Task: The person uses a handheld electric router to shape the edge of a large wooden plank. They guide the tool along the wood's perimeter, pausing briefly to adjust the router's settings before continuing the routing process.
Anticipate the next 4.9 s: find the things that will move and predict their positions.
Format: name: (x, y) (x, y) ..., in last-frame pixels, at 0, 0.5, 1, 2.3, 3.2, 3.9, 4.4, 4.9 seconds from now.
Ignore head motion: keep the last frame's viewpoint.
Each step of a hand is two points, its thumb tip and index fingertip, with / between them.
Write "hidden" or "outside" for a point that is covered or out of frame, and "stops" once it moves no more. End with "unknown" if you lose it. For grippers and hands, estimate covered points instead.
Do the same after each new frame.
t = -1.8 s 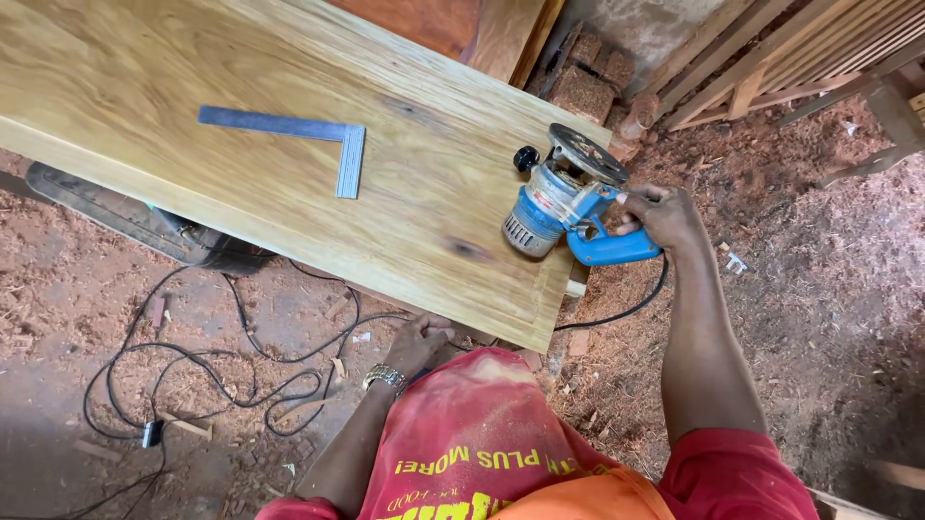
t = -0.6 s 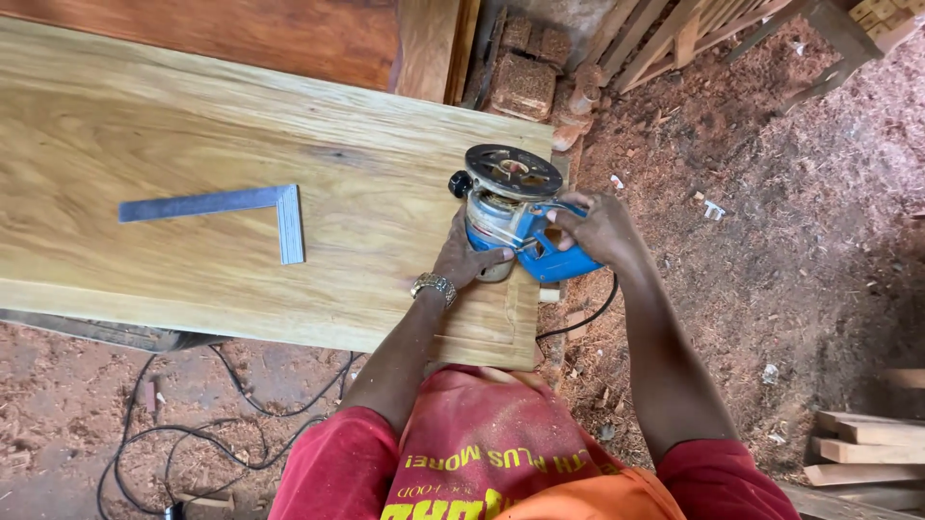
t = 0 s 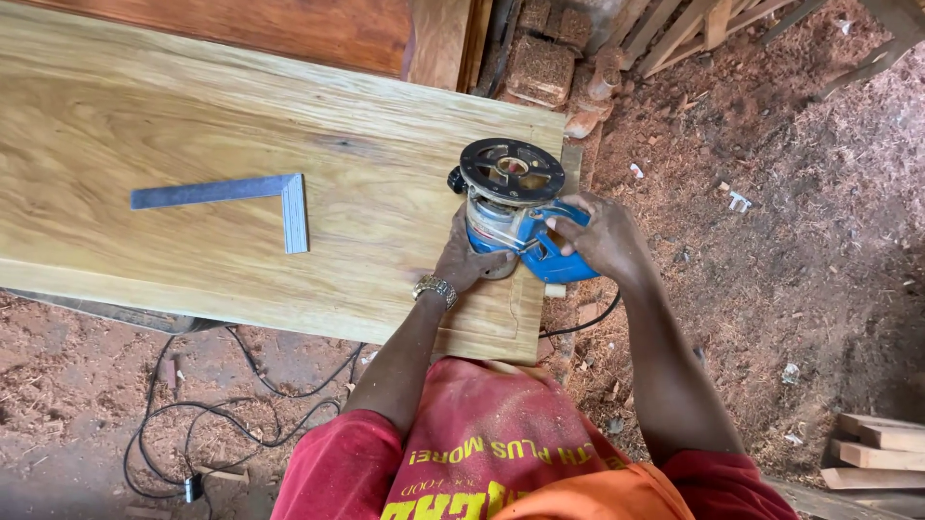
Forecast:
right hand: (551, 221)/(558, 207) (553, 228)/(561, 210) (553, 247)/(566, 228) (549, 252)/(564, 229) stops

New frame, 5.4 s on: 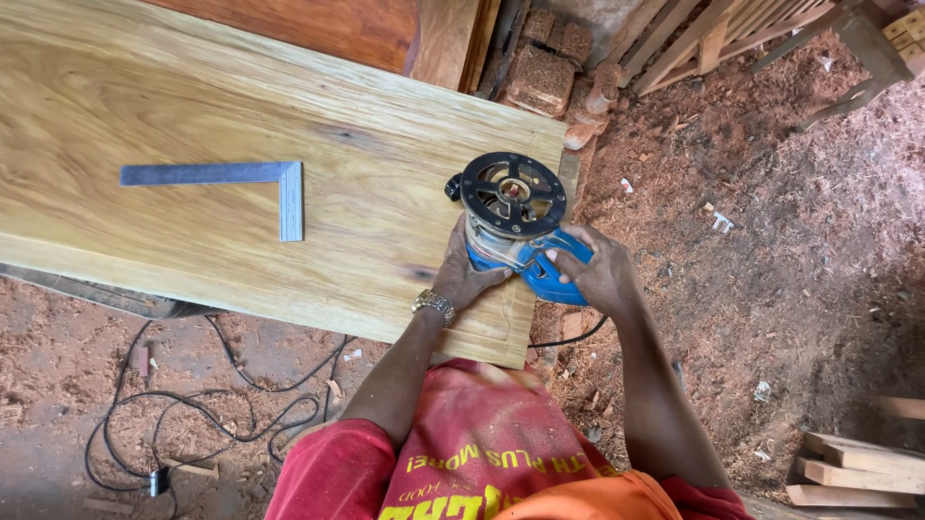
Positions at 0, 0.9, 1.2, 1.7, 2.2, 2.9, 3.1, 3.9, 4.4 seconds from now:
blue and silver electric router: (515, 224) (517, 231) (510, 246) (510, 251) (511, 257) (508, 258) stops
left hand: (511, 274)/(467, 208) (516, 280)/(473, 211) (486, 288)/(452, 236) (508, 264)/(508, 228) (502, 252)/(504, 225) (506, 254)/(507, 239) (509, 248)/(504, 240) (488, 256)/(507, 242) (503, 250)/(500, 238)
right hand: (550, 255)/(563, 231) (555, 264)/(566, 239) (555, 286)/(565, 256) (544, 307)/(560, 278) (544, 311)/(558, 284) (541, 313)/(553, 283) stops

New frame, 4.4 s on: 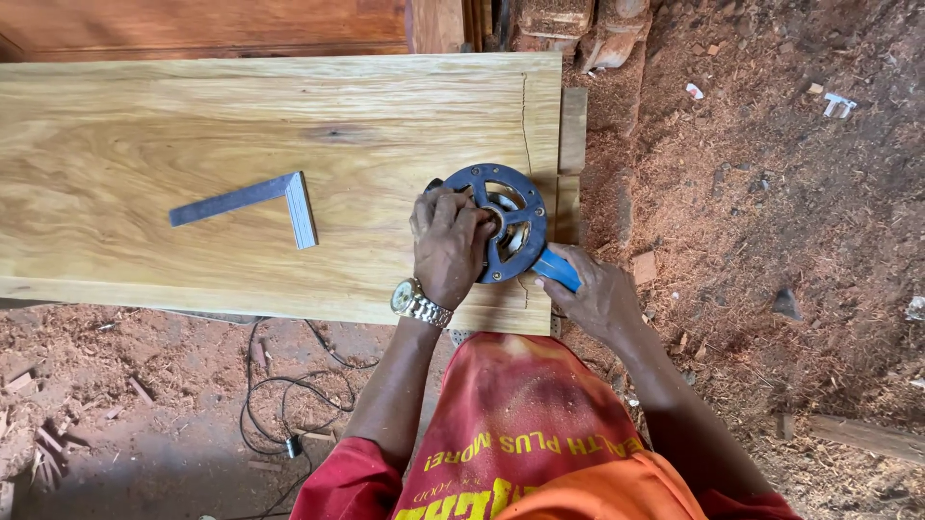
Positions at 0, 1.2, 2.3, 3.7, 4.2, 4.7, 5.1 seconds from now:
blue and silver electric router: (494, 230) (486, 230) (487, 229) (486, 201) (481, 200) (478, 197) (472, 187)
left hand: (489, 225)/(484, 214) (484, 222)/(478, 218) (480, 221)/(475, 217) (491, 362)/(487, 383) (493, 351)/(497, 347) (499, 350)/(502, 345) (489, 331)/(497, 303)
right hand: (540, 283)/(553, 247) (532, 284)/(549, 249) (537, 281)/(551, 246) (539, 219)/(547, 192) (528, 219)/(541, 193) (523, 215)/(538, 191) (512, 212)/(529, 184)

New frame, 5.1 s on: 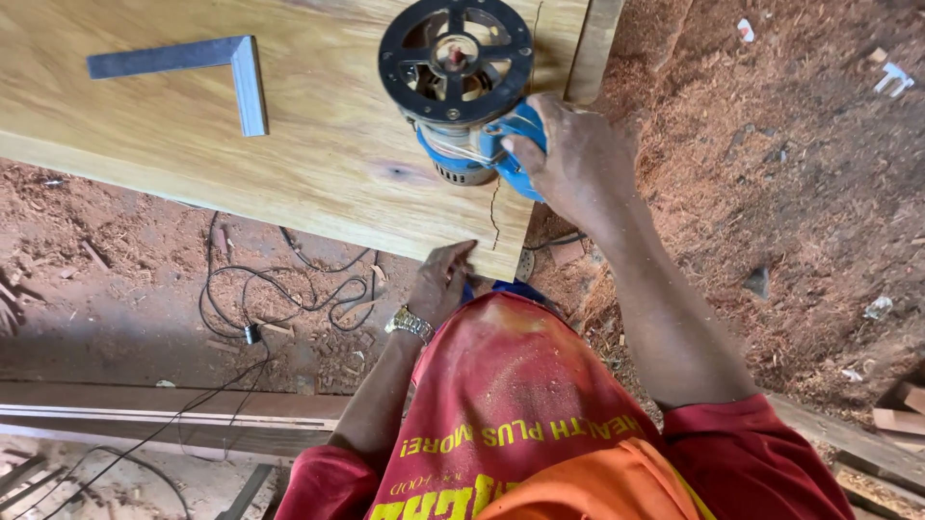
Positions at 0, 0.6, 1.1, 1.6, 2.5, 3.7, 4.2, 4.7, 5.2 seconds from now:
blue and silver electric router: (461, 98) (454, 131) (488, 285) (499, 371) (685, 271) (728, 210) (741, 220) stops
left hand: (459, 269)/(472, 239) (446, 236)/(461, 224) (415, 217)/(443, 191) (523, 290)/(540, 267) (770, 179)/(744, 168) (665, 195)/(685, 163) (666, 193)/(686, 162) (669, 194)/(695, 161) (671, 187)/(685, 169)
right hand: (507, 143)/(536, 106) (530, 212)/(534, 172) (561, 388)/(559, 350) (568, 480)/(565, 423) (602, 363)/(641, 351) (630, 283)/(708, 292) (641, 299)/(694, 304) (665, 277)/(699, 302) (653, 288)/(704, 301)

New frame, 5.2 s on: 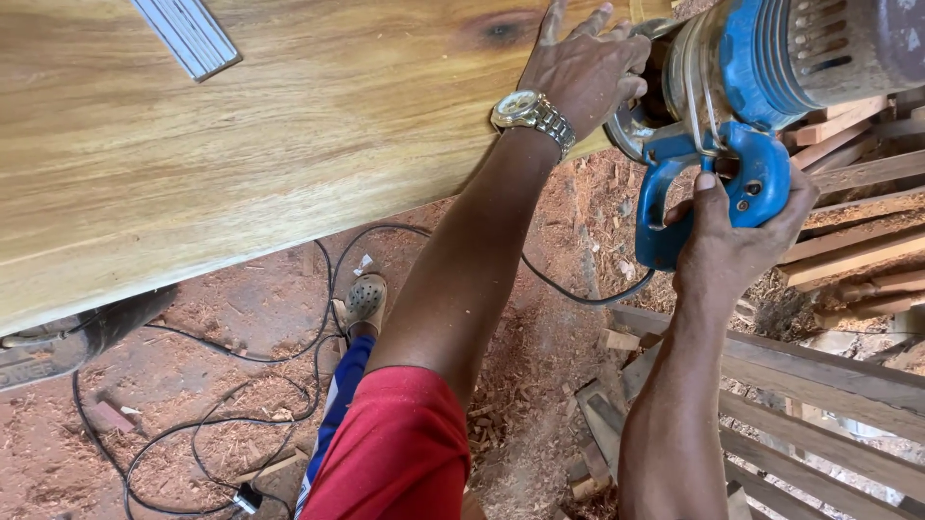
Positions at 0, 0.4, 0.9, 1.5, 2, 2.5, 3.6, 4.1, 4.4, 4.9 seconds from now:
blue and silver electric router: (744, 75) (744, 73) (745, 72) (749, 70) (751, 64) (752, 67) (753, 59) (752, 56) stops
left hand: (637, 84)/(633, 62) (643, 82)/(640, 53) (639, 82)/(640, 58) (644, 76)/(643, 57) (643, 71)/(641, 54) (642, 72)/(636, 60) (642, 69)/(633, 62) (639, 66)/(640, 42) stops
right hand: (706, 183)/(766, 166) (705, 180)/(769, 162) (708, 179)/(769, 164) (712, 181)/(769, 166) (711, 173)/(773, 160) (714, 179)/(770, 164) (715, 170)/(772, 157) (716, 158)/(779, 142) (714, 160)/(774, 149) (715, 160)/(767, 148)

